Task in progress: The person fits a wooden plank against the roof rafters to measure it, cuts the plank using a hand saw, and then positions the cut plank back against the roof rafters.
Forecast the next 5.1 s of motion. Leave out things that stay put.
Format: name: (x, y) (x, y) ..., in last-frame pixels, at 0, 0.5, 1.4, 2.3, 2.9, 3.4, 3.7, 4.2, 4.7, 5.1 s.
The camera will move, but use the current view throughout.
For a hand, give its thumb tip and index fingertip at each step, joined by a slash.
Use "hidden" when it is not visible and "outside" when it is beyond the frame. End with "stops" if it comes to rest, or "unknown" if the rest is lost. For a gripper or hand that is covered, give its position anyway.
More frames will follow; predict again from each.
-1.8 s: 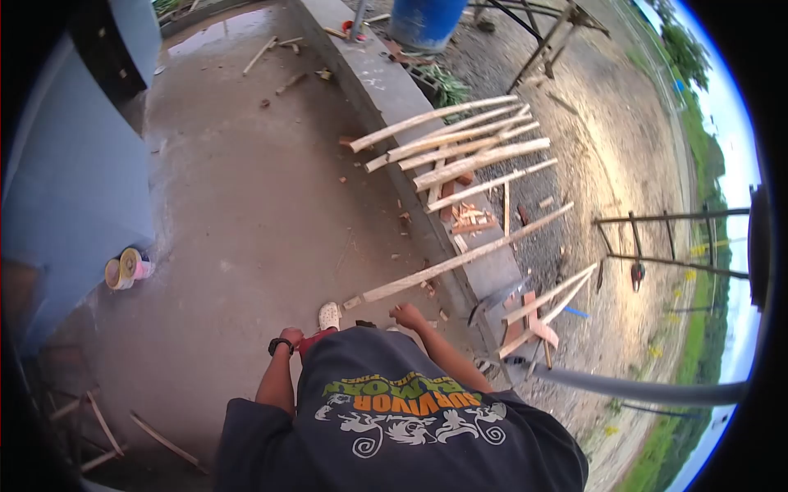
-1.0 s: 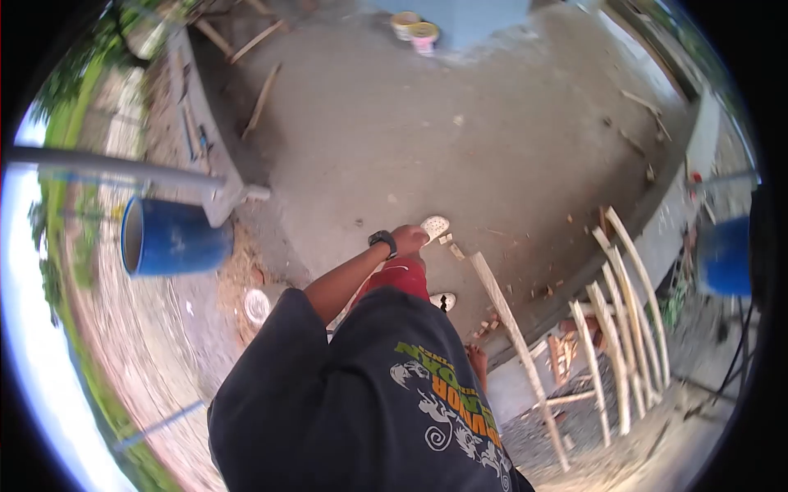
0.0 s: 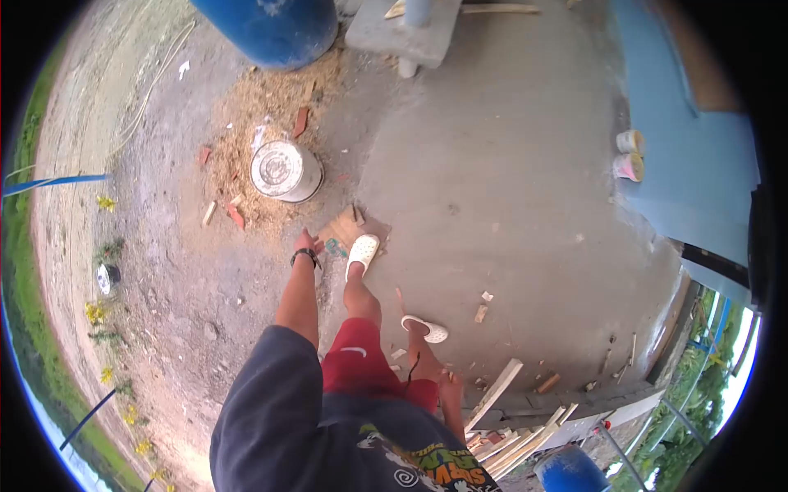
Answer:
white cement-stained bucket: (286, 171) (284, 167) (330, 176) (468, 301) (479, 323) (479, 323) (479, 323) hidden hidden hidden
long wooden plank: (491, 395) (491, 395) (491, 395) (491, 395) (489, 433) (557, 484) outside outside hidden hidden
yellow pencil: hidden (376, 265) (366, 182) hidden hidden hidden hidden hidden hidden hidden
left hand: (306, 228)/(307, 233) (277, 191)/(279, 192) (305, 207)/(299, 192) (449, 288)/(460, 268) (490, 270)/(493, 254) (606, 460)/(609, 442) outside/(647, 491) unknown
right hand: (444, 372)/(440, 373) (370, 268)/(371, 274) (362, 186)/(361, 174) (467, 336)/(466, 331) (507, 412)/(502, 409) (578, 462)/(580, 455) outside/(586, 486) outside unknown

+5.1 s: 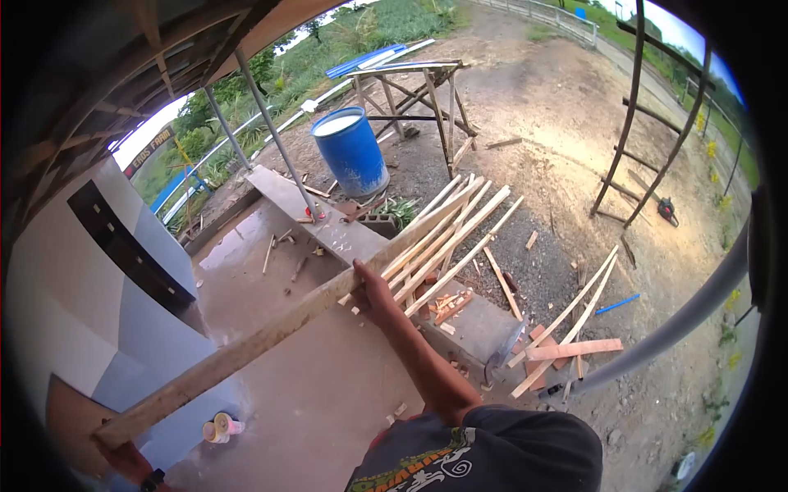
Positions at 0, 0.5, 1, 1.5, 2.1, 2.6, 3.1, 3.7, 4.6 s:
long wooden plank: (314, 305) (355, 344) (213, 299) (105, 368) (75, 408) (42, 329) (64, 409) (90, 371) hidden
left hand: (94, 440)/(96, 426) (207, 477)/(200, 469) (100, 416)/(100, 410) unknown
right hand: (358, 261)/(362, 279) (370, 319)/(363, 328) (274, 241)/(269, 262) (223, 253)/(220, 272) (171, 301)/(166, 320) (53, 313)/(45, 279) (40, 302)/(47, 288) (113, 180)/(106, 188) unknown

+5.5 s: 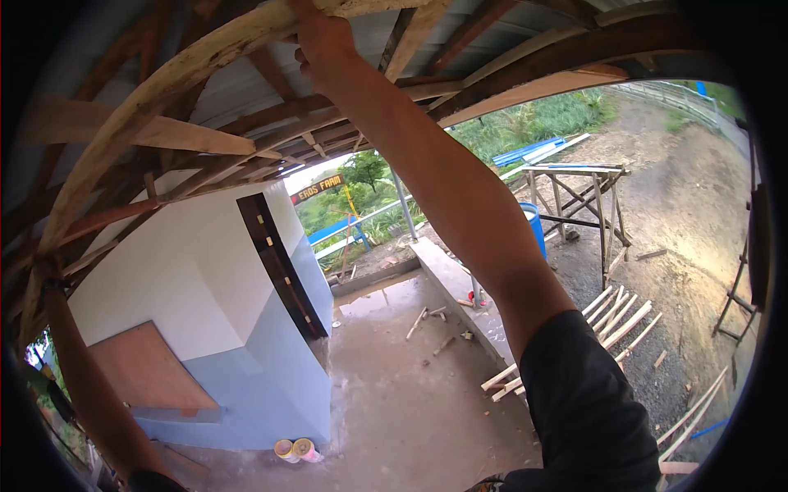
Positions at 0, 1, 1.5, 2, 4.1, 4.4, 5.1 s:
long wooden plank: (148, 96) (135, 94) (113, 127) (120, 129) (132, 123) (132, 124) (265, 296)
yellow pencil: hidden (325, 58) (335, 69) (345, 80) hidden hidden hidden
left hand: (37, 251)/(43, 245) (37, 220)/(46, 210) (68, 203)/(53, 200) (55, 204)/(61, 196) (74, 193)/(74, 194) (82, 197)/(69, 199) (136, 403)/(133, 390)
right hand: outside/(285, 18) outside/(294, 8) outside/(309, 27) (295, 32)/(307, 41) (105, 104)/(113, 90) (98, 92)/(100, 95) (423, 273)/(416, 254)

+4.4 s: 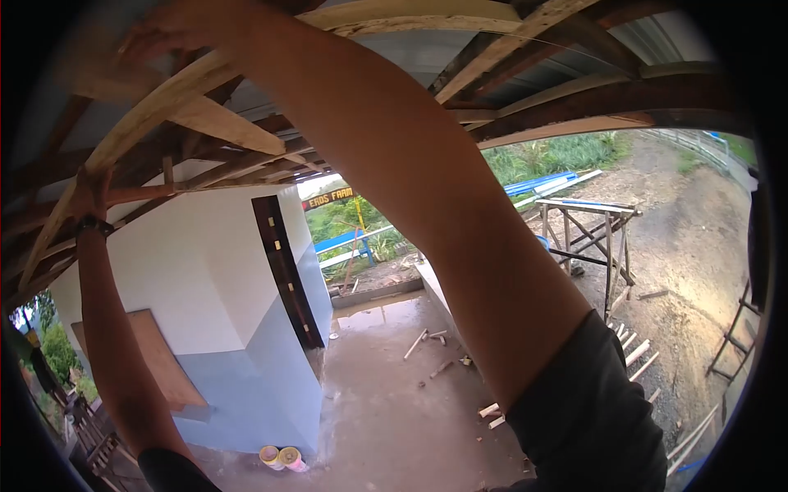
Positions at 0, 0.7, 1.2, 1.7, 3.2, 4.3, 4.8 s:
long wooden plank: (172, 96) (286, 304) outside outside outside (577, 488) (577, 488)
left hand: (99, 168)/(83, 168) (142, 413)/(137, 396) outside (523, 485)/(521, 476) (572, 487)/(577, 489) unknown
right hand: (147, 44)/(146, 51) (509, 309)/(498, 290) (597, 445)/(593, 447) outside outside unknown

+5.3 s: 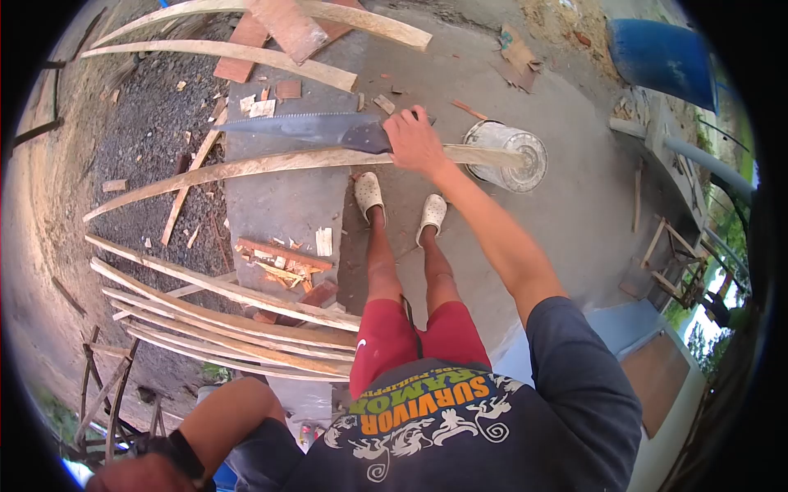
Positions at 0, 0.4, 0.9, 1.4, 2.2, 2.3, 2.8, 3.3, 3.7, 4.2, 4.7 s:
long wooden plank: (314, 157) (314, 157) (370, 153) (393, 157) (398, 162) stops
hand saw with black handle: (330, 129) (408, 210) (527, 230) (529, 238) (496, 207) (496, 208) (500, 227) (508, 238) (494, 193) (488, 170) (484, 162)
right hand: (398, 153)/(399, 131) (476, 251)/(483, 236) (509, 305)/(522, 298) (524, 288)/(529, 286) (500, 244)/(504, 233) (500, 246)/(505, 234) (505, 257)/(509, 243) (516, 269)/(519, 254) (500, 227)/(503, 216) (495, 207)/(497, 198) (489, 195)/(490, 187)

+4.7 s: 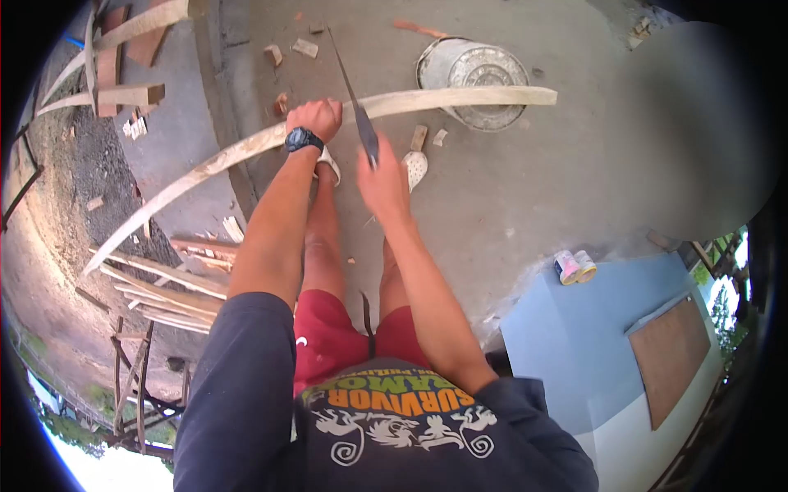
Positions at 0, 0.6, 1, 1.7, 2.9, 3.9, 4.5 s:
hand saw with black handle: (358, 109) (386, 206) (353, 96) (396, 233) (370, 160) (379, 186) (352, 94)
right hand: (368, 162)/(380, 145) (398, 267)/(410, 242) (360, 146)/(372, 132) (405, 278)/(418, 251) (377, 205)/(390, 200) (386, 227)/(399, 217) (360, 151)/(373, 150)

